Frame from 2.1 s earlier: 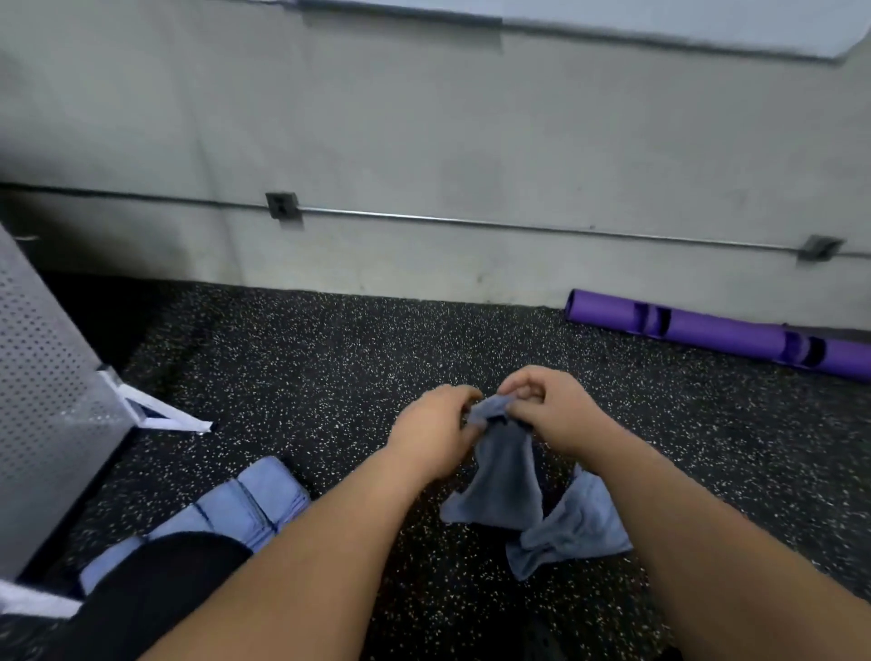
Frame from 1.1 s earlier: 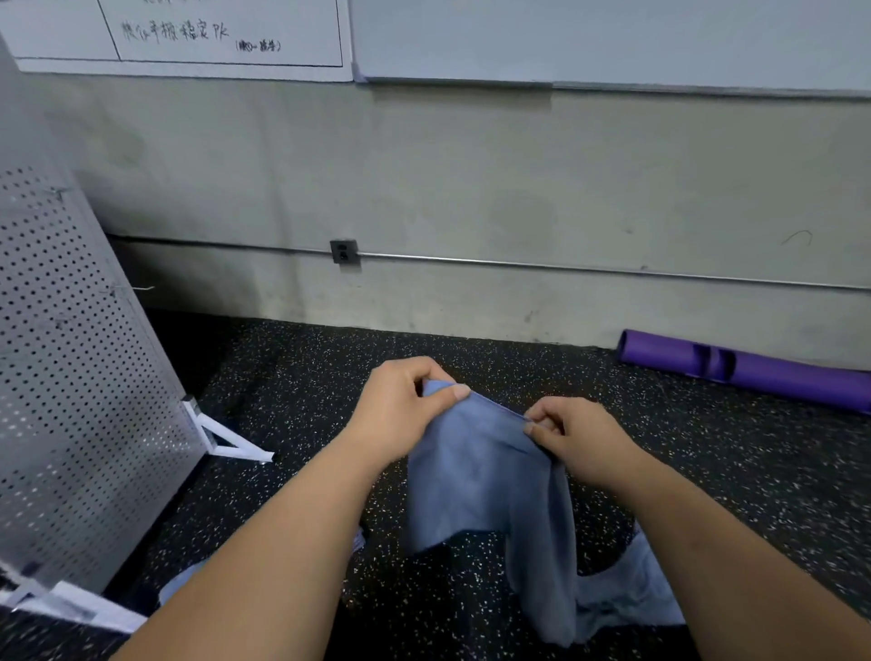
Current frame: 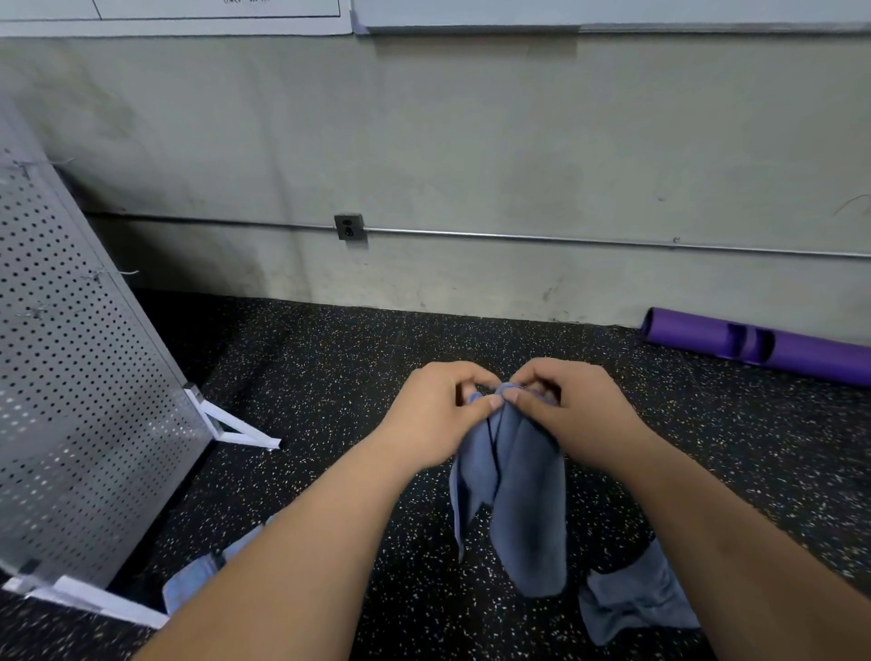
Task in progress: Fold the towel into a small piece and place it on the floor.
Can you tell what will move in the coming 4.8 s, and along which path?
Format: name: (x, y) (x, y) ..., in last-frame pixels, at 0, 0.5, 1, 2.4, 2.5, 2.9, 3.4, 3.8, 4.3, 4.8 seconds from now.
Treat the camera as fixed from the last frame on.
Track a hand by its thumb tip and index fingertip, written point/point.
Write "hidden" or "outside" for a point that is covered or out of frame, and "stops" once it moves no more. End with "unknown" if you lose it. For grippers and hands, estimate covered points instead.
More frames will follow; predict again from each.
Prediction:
blue yoga fitness towel: (514, 484) (508, 481) (516, 455) (506, 474) (499, 462) (508, 463) (486, 470) (508, 476) (498, 478) (504, 485)
left hand: (497, 400)/(502, 387) (480, 391)/(484, 397) (469, 390)/(474, 367) (456, 390)/(454, 398) (455, 393)/(454, 401) (463, 388)/(474, 369) (492, 388)/(495, 370) (499, 394)/(503, 375) (502, 406)/(509, 381) (511, 401)/(513, 397)
right hand: (508, 394)/(509, 397) (518, 417)/(526, 423) (541, 394)/(545, 397) (550, 398)/(547, 400) (552, 393)/(550, 394) (561, 386)/(537, 387) (527, 398)/(526, 399) (513, 402)/(517, 399) (514, 407)/(512, 395) (516, 414)/(522, 407)

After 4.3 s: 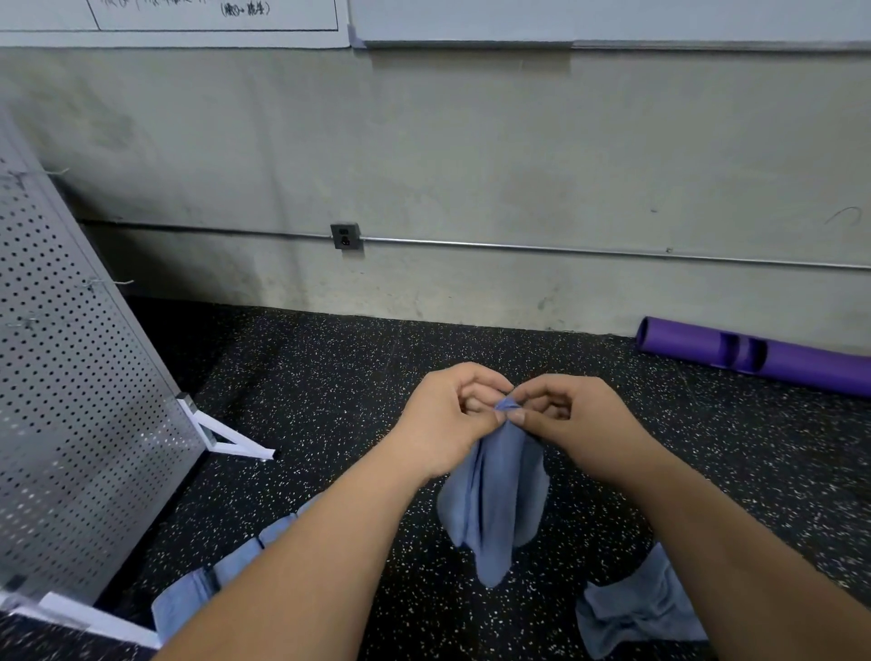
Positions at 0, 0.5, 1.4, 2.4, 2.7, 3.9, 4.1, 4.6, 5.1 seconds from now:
blue yoga fitness towel: (494, 491) (500, 498) (477, 458) (479, 454) (492, 444) (526, 456) (523, 454) (523, 440) (540, 464)
left hand: (498, 418)/(505, 393) (507, 413)/(509, 408) (391, 369)/(393, 378) (388, 386)/(395, 383) (388, 384)/(390, 361) (399, 365)/(401, 367) (399, 368)/(401, 366) (403, 374)/(404, 375) (399, 380)/(400, 381)
right hand: (510, 419)/(508, 407) (512, 426)/(518, 419) (573, 440)/(576, 437) (602, 408)/(597, 404) (619, 402)/(620, 383) (655, 389)/(663, 385) (664, 386)/(675, 377) (665, 383)/(664, 375) (647, 393)/(660, 387)

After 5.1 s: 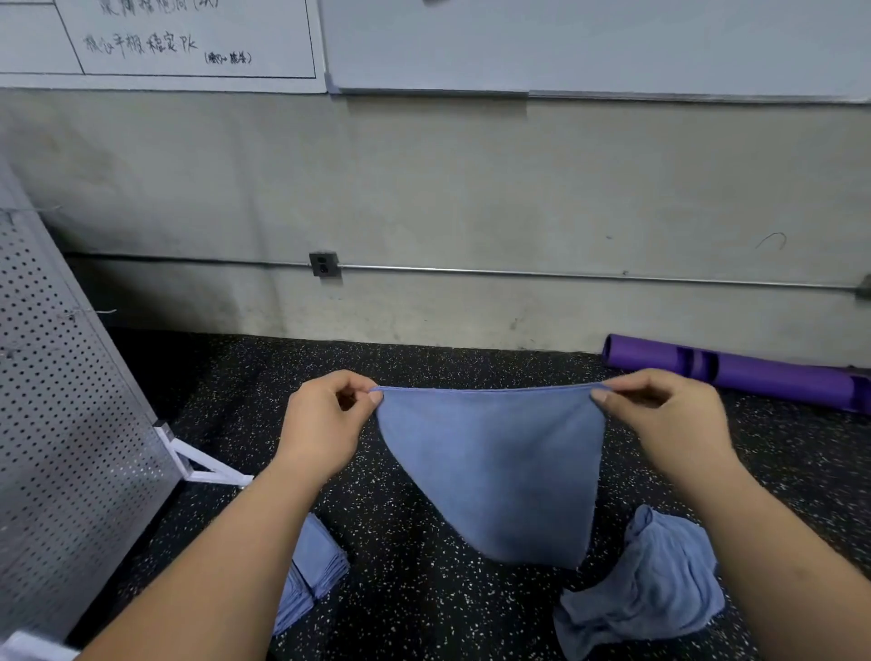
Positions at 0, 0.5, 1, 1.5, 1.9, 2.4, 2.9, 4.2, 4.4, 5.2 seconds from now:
blue yoga fitness towel: (504, 463) (518, 445) (500, 459) (491, 431) (490, 472) (470, 447) (457, 497) (498, 451) (496, 452) (487, 460)
left hand: (375, 393)/(376, 394) (374, 392)/(375, 393) (371, 391)/(371, 394) (375, 373)/(376, 374) (380, 384)/(383, 388) (448, 403)/(445, 406) (457, 411)/(456, 410) (445, 442)/(443, 427) (437, 422)/(436, 421) (438, 418)/(432, 417)
right hand: (592, 395)/(602, 390) (598, 387)/(605, 383) (593, 390)/(602, 387) (615, 369)/(617, 367) (588, 375)/(591, 375) (496, 393)/(495, 388) (472, 412)/(472, 407) (519, 392)/(513, 385) (527, 394)/(520, 384) (524, 419)/(517, 418)

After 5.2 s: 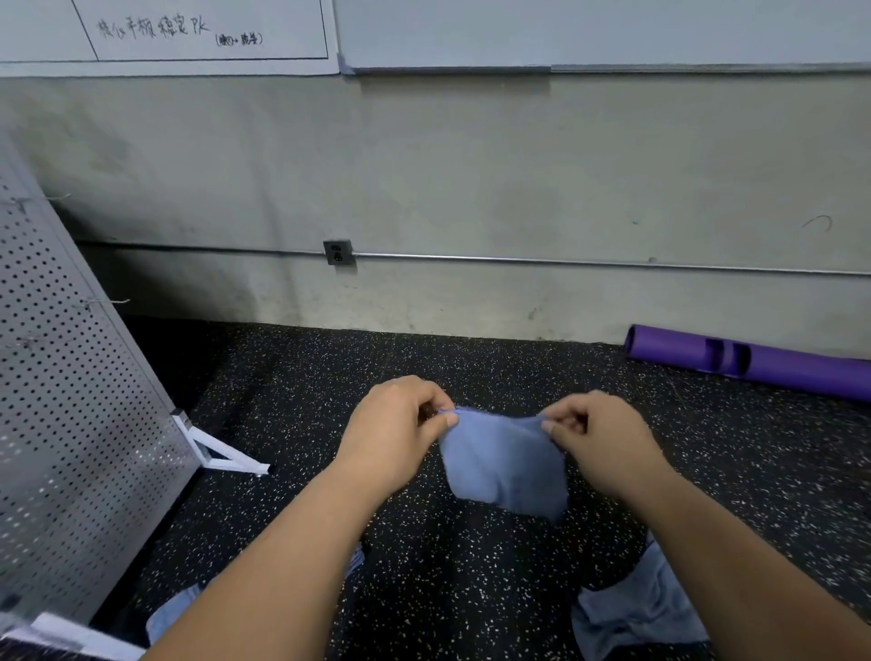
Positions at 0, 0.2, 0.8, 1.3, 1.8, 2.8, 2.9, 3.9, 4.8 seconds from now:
blue yoga fitness towel: (505, 461) (526, 439) (497, 465) (493, 476) (495, 462) (517, 475) (520, 483) (501, 463) (473, 407)
left hand: (454, 416)/(447, 414) (456, 415)/(450, 415) (454, 418)/(444, 420) (456, 418)/(451, 416) (443, 400)/(441, 403) (465, 430)/(460, 405) (483, 442)/(478, 415) (453, 397)/(457, 383) (356, 372)/(373, 365)
right hand: (546, 417)/(538, 416) (557, 394)/(551, 388) (557, 409)/(550, 408) (555, 411)/(551, 412) (554, 401)/(548, 402) (520, 417)/(514, 407) (511, 422)/(504, 414) (513, 444)/(515, 442) (561, 391)/(561, 382)

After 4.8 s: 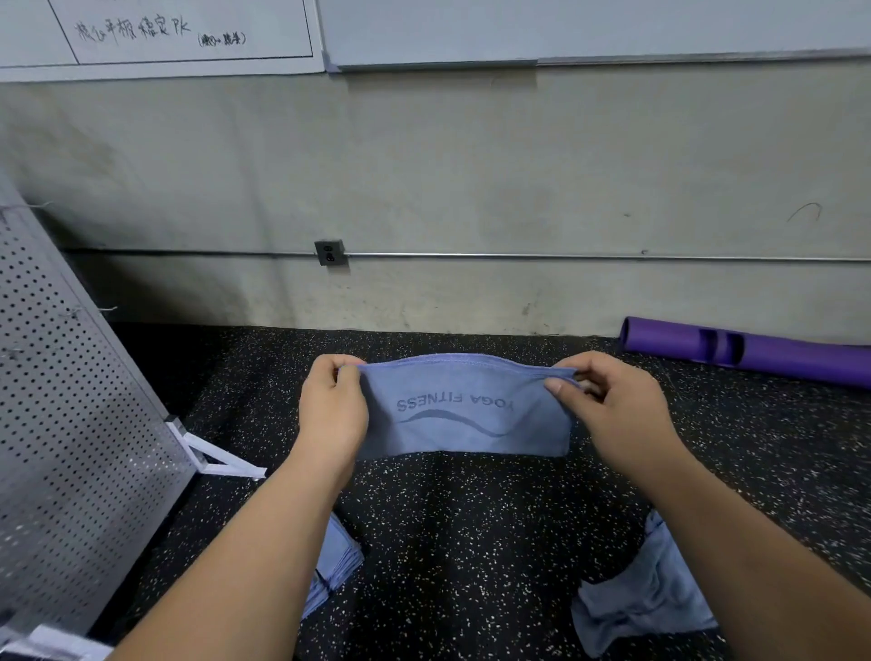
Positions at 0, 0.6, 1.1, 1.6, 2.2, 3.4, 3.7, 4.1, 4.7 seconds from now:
blue yoga fitness towel: (465, 406) (478, 448) (471, 480) (472, 499) (462, 475) (477, 479) (468, 415) (488, 411) (486, 421)
left hand: (347, 374)/(364, 366) (462, 389)/(462, 356) (499, 429)/(474, 424) (484, 418)/(490, 415) (462, 399)/(466, 403) (480, 418)/(481, 410) (351, 341)/(366, 368) (382, 386)/(400, 372) (374, 400)/(374, 395)
right hand: (553, 387)/(553, 378) (516, 411)/(527, 407) (514, 423)/(510, 413) (509, 414)/(502, 404) (508, 424)/(507, 413) (517, 428)/(516, 414) (575, 384)/(581, 374) (603, 376)/(603, 362) (592, 402)/(601, 393)

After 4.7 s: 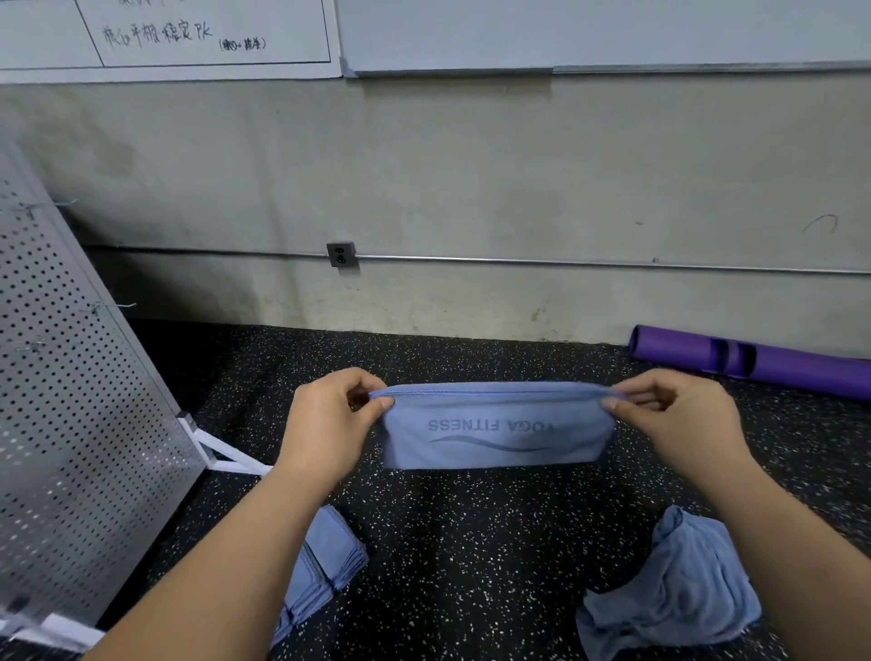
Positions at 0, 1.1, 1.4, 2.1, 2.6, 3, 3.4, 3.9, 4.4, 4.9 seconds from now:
blue yoga fitness towel: (497, 425) (484, 420) (494, 405) (500, 416) (503, 438) (508, 412) (506, 411) (495, 416) (498, 426) (500, 436)
left hand: (386, 402)/(386, 397) (373, 384)/(374, 381) (379, 358)/(380, 361) (372, 356)/(370, 367) (399, 376)/(381, 376) (396, 397)/(396, 360) (388, 390)/(395, 361) (382, 397)/(398, 382) (391, 414)/(397, 390) (383, 413)/(401, 408)
right hand: (603, 409)/(612, 400) (598, 400)/(599, 405) (616, 363)/(616, 361) (611, 370)/(597, 383) (602, 374)/(604, 376) (619, 380)/(613, 348) (612, 374)/(598, 355) (599, 393)/(576, 386) (589, 410)/(584, 389) (592, 413)/(587, 388)

